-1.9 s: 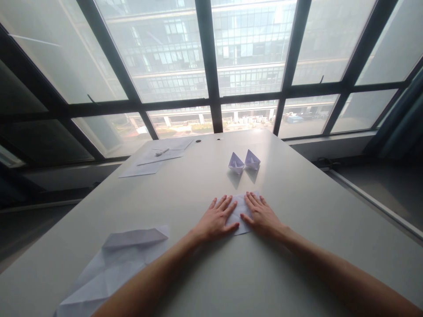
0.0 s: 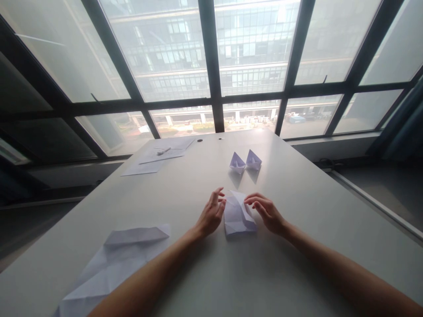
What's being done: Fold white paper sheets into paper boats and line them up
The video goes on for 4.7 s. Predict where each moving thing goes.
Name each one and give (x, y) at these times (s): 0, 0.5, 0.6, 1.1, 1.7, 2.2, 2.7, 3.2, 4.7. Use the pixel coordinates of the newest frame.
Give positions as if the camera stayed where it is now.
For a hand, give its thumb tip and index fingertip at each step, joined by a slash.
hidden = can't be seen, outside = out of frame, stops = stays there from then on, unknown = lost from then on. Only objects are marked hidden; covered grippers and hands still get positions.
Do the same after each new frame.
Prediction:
left hand: (224, 201)/(224, 189) (233, 215)/(237, 204) (234, 217)/(238, 206) (238, 223)/(240, 203) (238, 226)/(242, 205) (238, 226)/(242, 205) (238, 223)/(241, 203) stops
right hand: (255, 203)/(245, 207) (243, 217)/(240, 220) (243, 219)/(240, 220) (246, 212)/(244, 195) (243, 213)/(244, 197) (244, 212)/(244, 196) (243, 215)/(242, 197) (243, 219)/(240, 199) (244, 225)/(239, 202)

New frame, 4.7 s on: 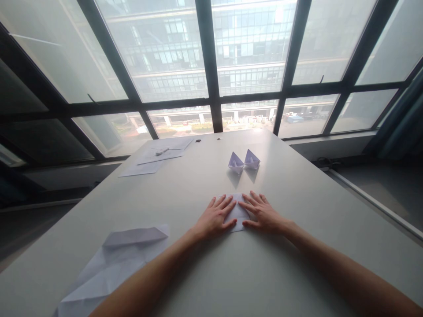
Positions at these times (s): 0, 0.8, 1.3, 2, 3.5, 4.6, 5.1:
creased white paper sheet: (238, 212) (238, 216) (238, 216) (237, 216) (235, 214) (241, 219) (248, 209)

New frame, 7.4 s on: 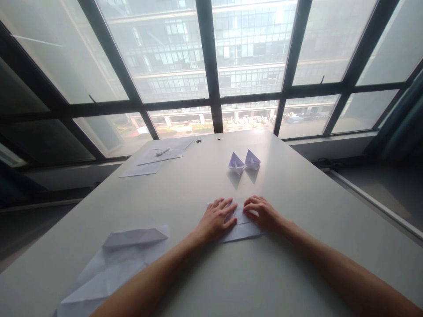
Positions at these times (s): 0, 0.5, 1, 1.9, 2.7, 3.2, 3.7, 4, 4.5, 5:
left hand: (236, 219)/(238, 205) (235, 219)/(238, 205) (235, 219)/(238, 205) (232, 210)/(235, 201) (223, 201)/(226, 191) (234, 217)/(241, 213) (234, 217)/(240, 210) (233, 217)/(240, 210) (237, 223)/(243, 210) (239, 227)/(243, 213)
right hand: (247, 213)/(244, 214) (246, 212)/(243, 211) (246, 212)/(240, 209) (245, 213)/(237, 210) (248, 209)/(242, 206) (248, 210)/(240, 207) (246, 213)/(238, 203) (246, 212)/(238, 202) (246, 212)/(240, 209) (249, 209)/(244, 214)

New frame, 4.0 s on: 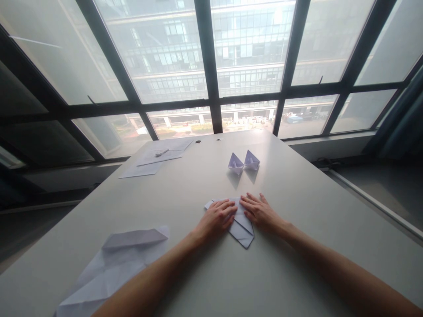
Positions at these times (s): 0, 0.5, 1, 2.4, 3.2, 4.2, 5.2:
creased white paper sheet: (237, 221) (241, 218) (241, 214) (236, 222) (238, 222) (237, 206) (237, 204)
left hand: (233, 217)/(240, 210) (236, 223)/(243, 210) (239, 227)/(243, 213) (231, 214)/(236, 209) (235, 222)/(238, 204) (236, 221)/(237, 208) (227, 211)/(231, 210)
right hand: (246, 212)/(238, 202) (246, 212)/(240, 210) (249, 209)/(244, 214) (244, 219)/(238, 219) (244, 218)/(239, 216) (243, 218)/(240, 207) (254, 211)/(247, 210)

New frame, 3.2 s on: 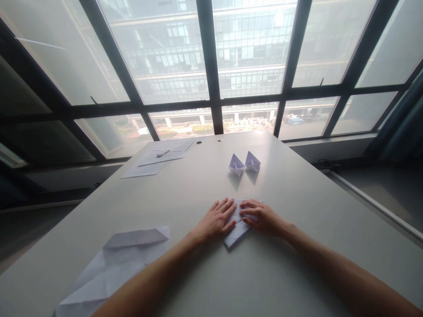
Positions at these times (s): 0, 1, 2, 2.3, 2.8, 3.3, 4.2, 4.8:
creased white paper sheet: (238, 223) (238, 207) (237, 206) (238, 206) (238, 205) (238, 204) (237, 205) (240, 209)
left hand: (235, 223)/(239, 205) (236, 222)/(237, 209) (227, 212)/(232, 211) (225, 213)/(232, 209) (222, 206)/(229, 202) (239, 222)/(242, 207) (230, 209)/(228, 199) (226, 209)/(228, 200)
right hand: (245, 219)/(240, 218) (243, 219)/(240, 208) (255, 212)/(247, 211) (253, 208)/(247, 207) (253, 206)/(247, 209) (247, 213)/(241, 205) (243, 214)/(238, 210) (250, 208)/(248, 198)

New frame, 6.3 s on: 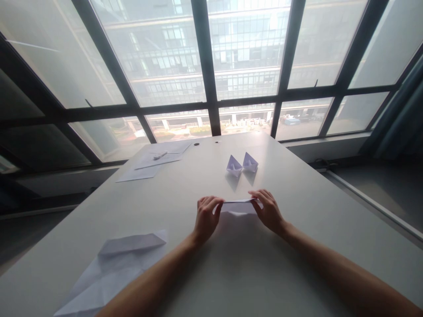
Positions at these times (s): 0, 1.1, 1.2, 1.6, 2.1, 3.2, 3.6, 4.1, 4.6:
left hand: (222, 204)/(225, 204) (223, 205)/(227, 205) (223, 205)/(226, 205) (222, 208)/(227, 203) (233, 219)/(240, 212) unknown
right hand: (253, 200)/(248, 195) (251, 202)/(245, 197) (251, 202)/(245, 195) (251, 205)/(248, 205) (250, 206)/(245, 207) (239, 219)/(234, 205) (239, 220)/(234, 205) (239, 220)/(234, 204) (238, 221)/(236, 201)

